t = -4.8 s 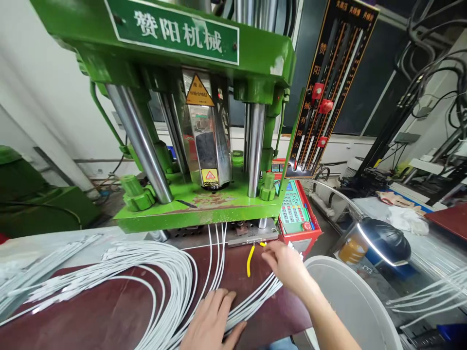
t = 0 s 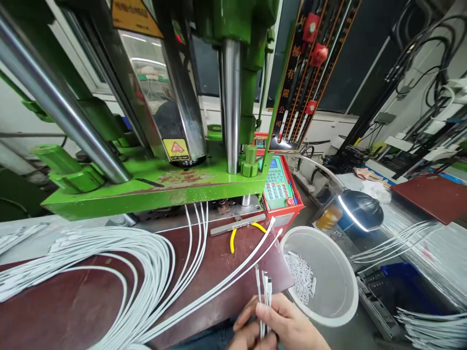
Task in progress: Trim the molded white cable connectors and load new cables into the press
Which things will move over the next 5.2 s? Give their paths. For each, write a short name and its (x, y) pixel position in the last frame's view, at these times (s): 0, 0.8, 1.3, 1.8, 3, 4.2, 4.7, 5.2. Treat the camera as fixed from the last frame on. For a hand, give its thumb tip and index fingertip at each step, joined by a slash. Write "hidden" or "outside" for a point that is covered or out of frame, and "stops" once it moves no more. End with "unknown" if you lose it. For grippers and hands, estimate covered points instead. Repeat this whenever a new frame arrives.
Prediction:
flat metal fixture bar: (238, 225) (238, 225) (236, 226) (270, 270) (273, 265) (272, 266) stops
bunch of white cables with bare plugs: (264, 303) (259, 305) (254, 305) (268, 315) (267, 306) (264, 307) (262, 313) (260, 314)
right hand: (258, 300)/(239, 323) (249, 249)/(243, 237) (240, 230)/(240, 226) (274, 268)/(261, 263) (278, 265)/(265, 258) (280, 266)/(267, 258) stops

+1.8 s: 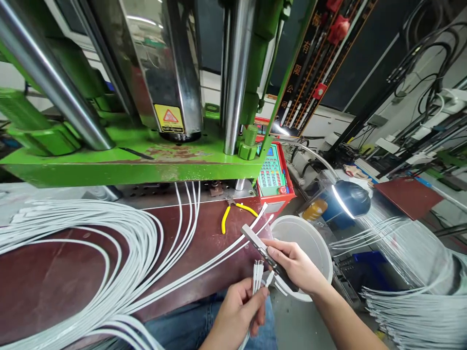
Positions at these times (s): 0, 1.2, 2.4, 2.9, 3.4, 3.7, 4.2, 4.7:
left hand: (269, 284)/(265, 302) (263, 273)/(263, 291) (258, 269)/(257, 281) (255, 268)/(253, 283) (255, 268)/(252, 285) (255, 269)/(252, 286) (257, 270)/(254, 285) (249, 263)/(248, 279)
right hand: (268, 247)/(254, 242) (271, 244)/(259, 238) (273, 245)/(260, 238) (273, 245)/(259, 237) (272, 248)/(258, 240) (270, 249)/(257, 241) (270, 249)/(256, 241) (278, 247)/(263, 239)

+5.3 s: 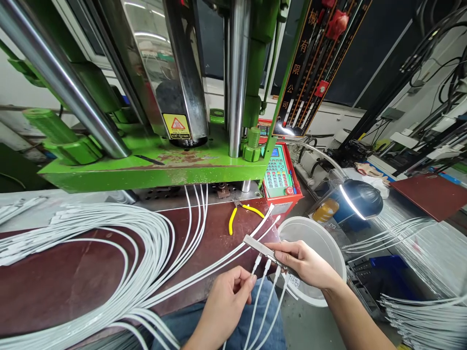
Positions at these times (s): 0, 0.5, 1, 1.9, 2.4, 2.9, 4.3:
flat metal fixture bar: (266, 252) (262, 244) (235, 210) stops
bunch of white cables with bare plugs: (260, 289) (259, 278) (245, 241) (244, 227) stops
bunch of white cables with molded connectors: (198, 215) (198, 215) (198, 215) (203, 201) (196, 199) (194, 212) (226, 303)
left hand: (257, 273)/(251, 293) (255, 265)/(251, 282) (240, 253)/(240, 247) (198, 184)/(207, 187) (190, 181)/(198, 181) (194, 208)/(206, 211) (195, 253)/(206, 268)
right hand: (276, 254)/(262, 245) (267, 253)/(255, 240) (242, 211)/(234, 208) unknown

